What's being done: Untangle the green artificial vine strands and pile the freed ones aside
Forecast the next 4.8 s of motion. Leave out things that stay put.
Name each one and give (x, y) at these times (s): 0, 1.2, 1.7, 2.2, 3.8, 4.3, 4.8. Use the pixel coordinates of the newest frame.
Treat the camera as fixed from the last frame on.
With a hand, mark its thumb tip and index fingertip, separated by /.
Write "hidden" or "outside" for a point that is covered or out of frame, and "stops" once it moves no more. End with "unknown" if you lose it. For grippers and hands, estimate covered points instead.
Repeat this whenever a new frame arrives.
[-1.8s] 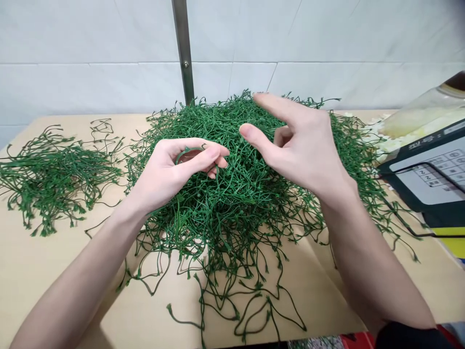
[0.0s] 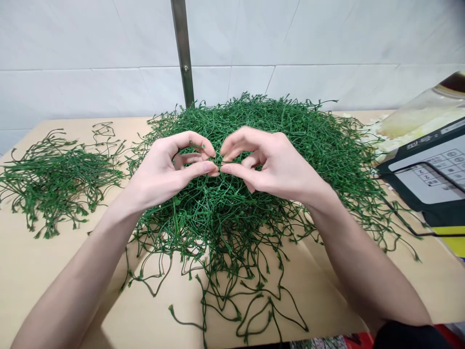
green artificial vine strand: (218, 165) (221, 183) (213, 164) (226, 166) (162, 139) hidden hidden
green artificial vine strand: hidden hidden hidden hidden hidden (171, 212) (210, 168)
left hand: (225, 168)/(213, 158) (239, 196)/(196, 213) (219, 150)/(222, 158) (194, 118)/(230, 166) (220, 155)/(198, 184) unknown
right hand: (226, 171)/(218, 162) (219, 244)/(269, 198) (227, 146)/(227, 147) (223, 178)/(229, 178) (218, 161)/(238, 157) (185, 226)/(173, 210) (211, 168)/(206, 173)

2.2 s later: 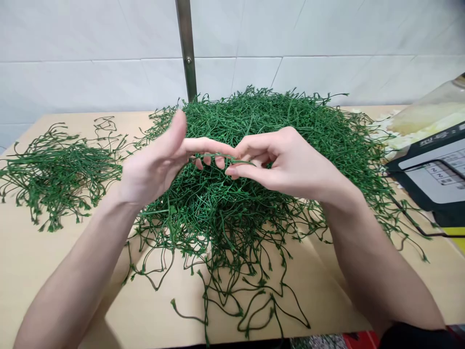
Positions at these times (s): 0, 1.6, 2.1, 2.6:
green artificial vine strand: (231, 160) (164, 129) hidden hidden
green artificial vine strand: hidden hidden (173, 208) (214, 162)
left hand: (198, 106)/(235, 160) (226, 146)/(201, 178) unknown
right hand: (227, 173)/(233, 173) (223, 154)/(243, 151) (187, 222)/(175, 205) (215, 162)/(209, 168)

